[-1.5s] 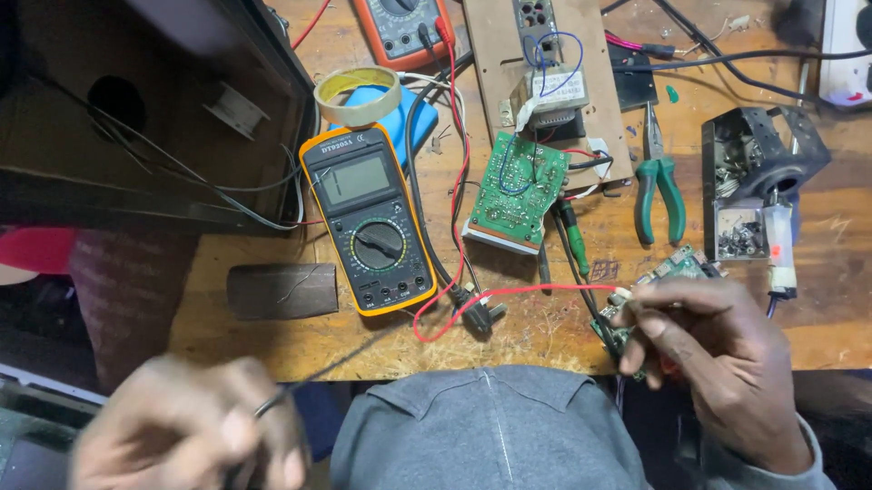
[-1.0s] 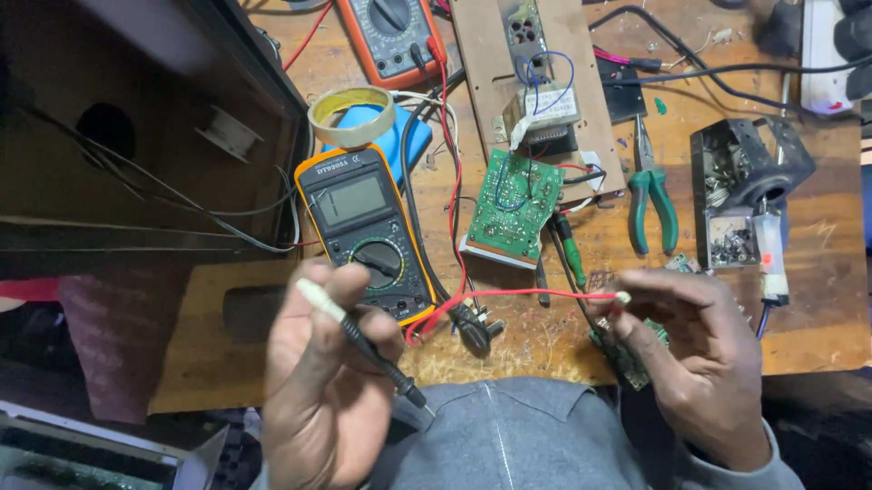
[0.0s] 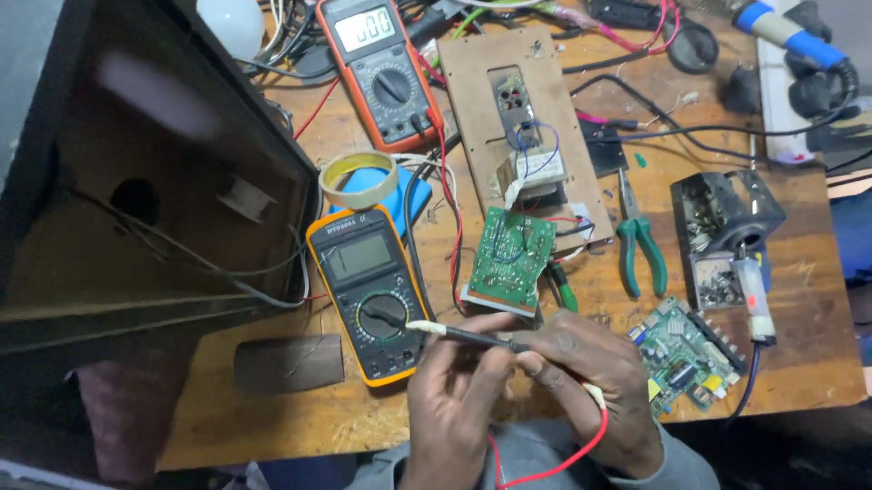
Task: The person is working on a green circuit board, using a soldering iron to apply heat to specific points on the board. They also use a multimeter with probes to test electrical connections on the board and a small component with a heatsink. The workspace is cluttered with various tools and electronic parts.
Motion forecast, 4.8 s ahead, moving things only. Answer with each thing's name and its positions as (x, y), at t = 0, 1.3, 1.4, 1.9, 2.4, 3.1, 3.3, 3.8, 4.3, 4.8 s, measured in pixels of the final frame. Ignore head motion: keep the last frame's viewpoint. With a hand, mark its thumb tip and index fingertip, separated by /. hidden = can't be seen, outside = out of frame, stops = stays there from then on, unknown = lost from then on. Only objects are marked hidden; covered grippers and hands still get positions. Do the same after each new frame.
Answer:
red multimeter probe: (570, 373) (594, 249) (596, 252) (597, 253) (596, 257) (592, 262) stops
black multimeter probe: (466, 335) (484, 261) (485, 261) (490, 261) (486, 265) stops
left hand: (500, 351)/(507, 320) (513, 257)/(515, 243) (512, 255)/(514, 243) (514, 253)/(519, 241) (515, 261)/(517, 249) stops
right hand: (524, 356)/(504, 338) (570, 243)/(567, 239) (571, 245)/(574, 239) (563, 244)/(563, 241) (560, 249)/(562, 246) (555, 253)/(563, 249) stops

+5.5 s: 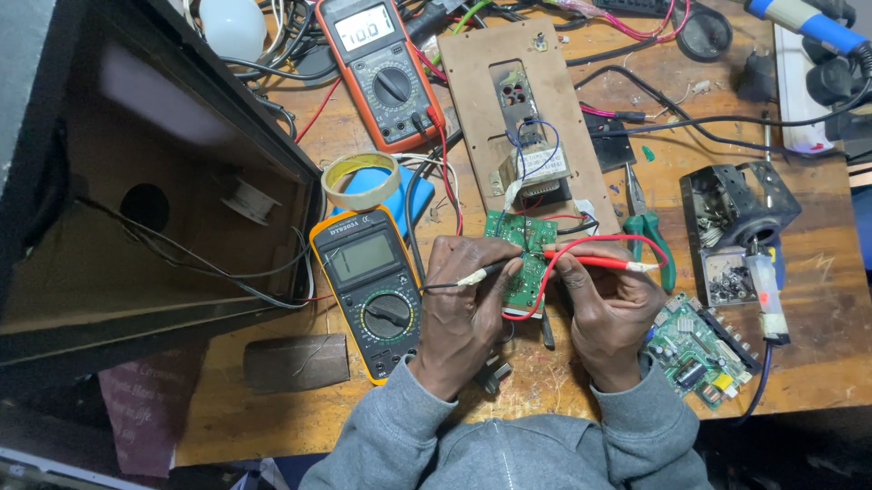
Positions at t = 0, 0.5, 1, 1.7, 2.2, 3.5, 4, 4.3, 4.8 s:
red multimeter probe: (597, 261) (597, 261) (598, 261) (661, 290) (392, 425) stops
black multimeter probe: (490, 268) (490, 268) (489, 268) (408, 315) (308, 369) hidden (320, 378) stops
red and black wire with white connector: (322, 297) (322, 297) (322, 297) (322, 297) (322, 297) (322, 297) (322, 297) (318, 299) (247, 339)
grey cable with white wire ends: (247, 287) (247, 287) (247, 287) (247, 287) (247, 287) (250, 304) (255, 317) (261, 312) (265, 277)
left hand: (517, 262)/(523, 252) (516, 259)/(522, 249) (516, 260)/(521, 250) (436, 312)/(455, 287) (347, 366)/(354, 354) (318, 334)/(308, 332) (303, 361)/(291, 364) (303, 320)/(322, 304) (253, 374)/(277, 380)
right hand: (562, 253)/(570, 249) (562, 252)/(569, 250) (557, 252)/(566, 252) (624, 279)/(609, 279) (433, 457)/(435, 414) (458, 408)/(455, 395) (448, 387)/(445, 373) (457, 393)/(454, 381) (542, 334)/(542, 324)

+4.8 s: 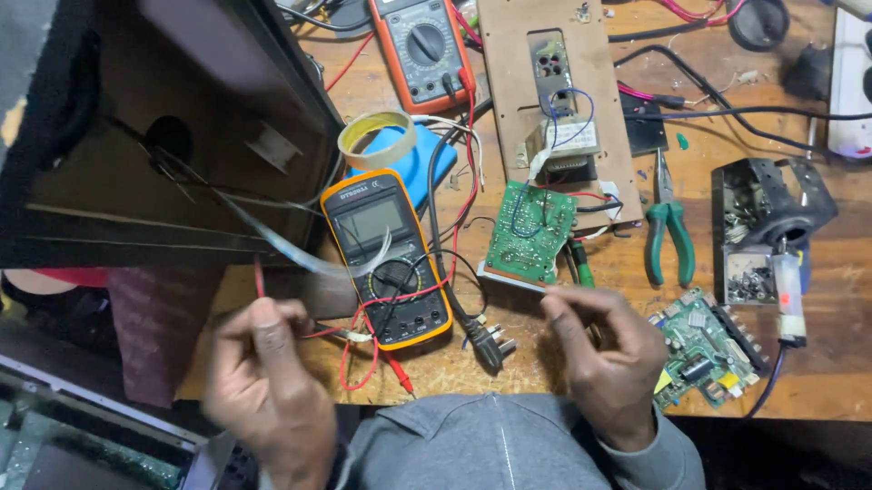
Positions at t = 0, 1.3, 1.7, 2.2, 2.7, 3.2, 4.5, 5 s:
green circuit board with heatsink: (529, 235) (530, 251) (530, 251) (521, 249) (534, 245) (533, 248) (544, 245) (532, 249)
red and black wire with white connector: (259, 279) (350, 226) (351, 207) (323, 259) (332, 257) (344, 264) (346, 249) (346, 252)
left hand: (263, 309)/(285, 319) (470, 221)/(456, 205) (475, 187)/(465, 180) (447, 231)/(431, 219) (437, 288)/(420, 291) (453, 291)/(455, 270) (470, 270)/(464, 267) (471, 268)/(462, 257)
right hand: (553, 305)/(554, 296) (576, 273)/(509, 273) (577, 260)/(493, 247) (571, 261)/(489, 249) (583, 245)/(490, 246) (585, 255)/(493, 248) (593, 245)/(499, 263) (589, 252)/(496, 247)

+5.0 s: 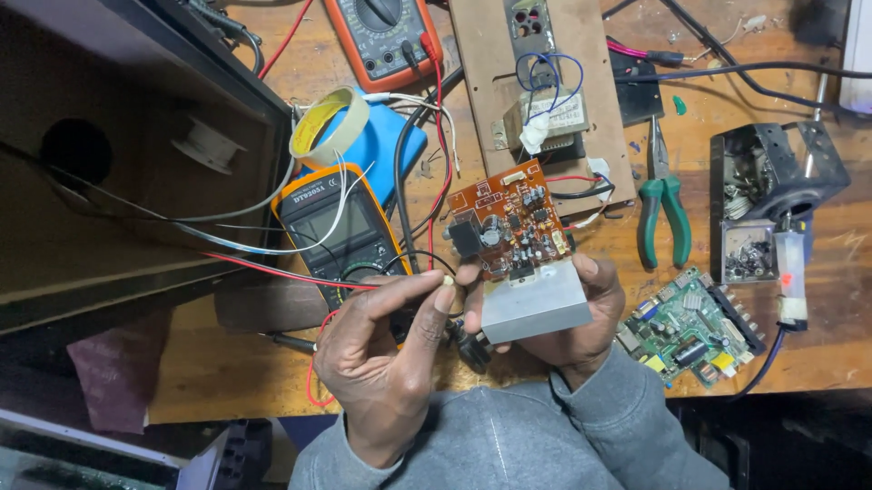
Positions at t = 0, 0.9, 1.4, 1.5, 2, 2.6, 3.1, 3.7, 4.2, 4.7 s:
red and black wire with white connector: (300, 276) (323, 257) (324, 257) (322, 257) (314, 258) (320, 256) (318, 256) (313, 257) (317, 253) (323, 251)
left hand: (444, 290)/(433, 278) (450, 278)/(444, 263) (445, 274)/(439, 259) (445, 273)/(439, 258) (448, 278)/(442, 266) (452, 278)/(443, 266) (452, 280)/(443, 268) (451, 281)/(442, 268) (452, 277)/(443, 265) (453, 274)/(444, 262)
right hand: (579, 257)/(475, 251) (467, 329)/(535, 211) (456, 324)/(536, 218) (457, 323)/(536, 219) (455, 314)/(546, 214) (455, 312)/(547, 213) (458, 310)/(544, 211) (456, 309)/(540, 216) (456, 312)/(547, 222) (455, 313)/(547, 234)

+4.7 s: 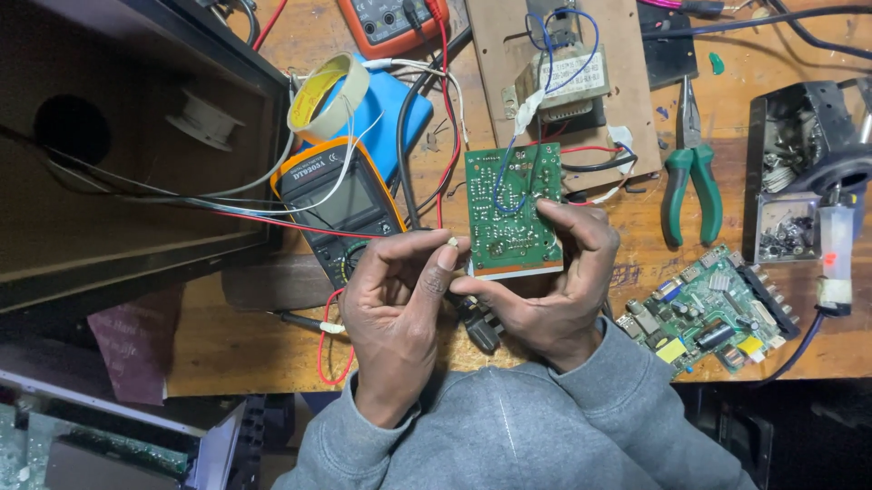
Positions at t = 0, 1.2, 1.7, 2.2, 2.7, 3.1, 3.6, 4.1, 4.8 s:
green circuit board with heatsink: (514, 211) (505, 201) (478, 224) (454, 222) (450, 222) (446, 226) stops
red and black wire with white connector: (313, 229) (307, 228) (293, 233) (268, 241) (260, 244) (261, 245) (262, 244) (257, 238) (257, 228)
left hand: (452, 252)/(443, 240) (450, 252)/(442, 237) (446, 250)/(443, 237) (432, 259)/(429, 250) (426, 261)/(380, 263) (424, 264)/(385, 262) (423, 263)/(383, 269) (426, 264)/(378, 270) (429, 260)/(372, 261)
right hand: (456, 293)/(555, 208) (471, 285)/(520, 230) (517, 274)/(517, 221) (477, 282)/(494, 231) (470, 283)/(488, 231) (455, 291)/(479, 230) (454, 293)/(472, 233) (467, 288)/(480, 227) (481, 277)/(481, 218)

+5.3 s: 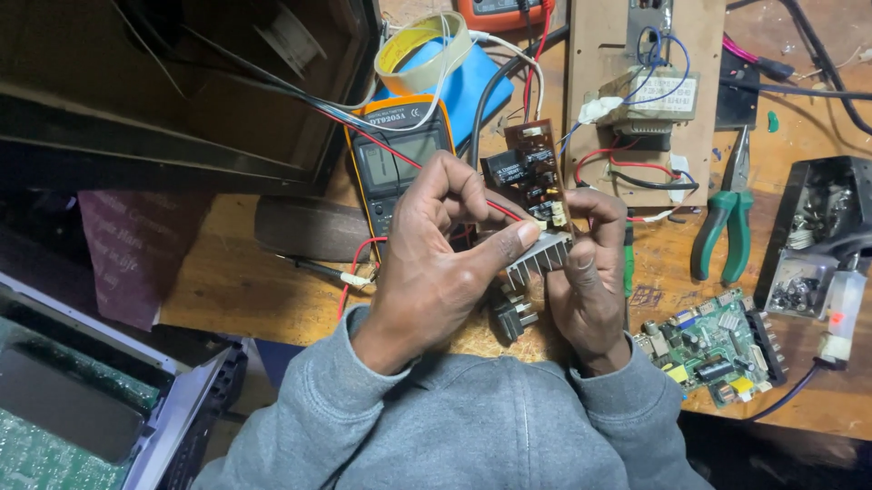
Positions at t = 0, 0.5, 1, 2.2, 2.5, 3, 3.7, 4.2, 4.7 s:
green circuit board with heatsink: (534, 199) (530, 195) (529, 196) (523, 187) (531, 179) (533, 168) (541, 162) (551, 157) (554, 158)
red and black wire with white connector: (392, 151) (387, 152) (384, 159) (375, 198) stops
left hand: (534, 228)/(476, 216) (529, 225)/(475, 214) (520, 229)/(468, 219) (459, 248)/(452, 245) (499, 241)/(479, 218) (499, 214)/(475, 211) (512, 213)/(493, 196) (498, 216)/(499, 201) (501, 214)/(504, 207)
right hand: (583, 246)/(567, 202) (560, 258)/(565, 205) (541, 266)/(561, 211) (495, 251)/(543, 205) (484, 236)/(582, 173) (502, 223)/(561, 181) (493, 226)/(566, 169) (700, 394)/(664, 354) (509, 308)/(557, 204)

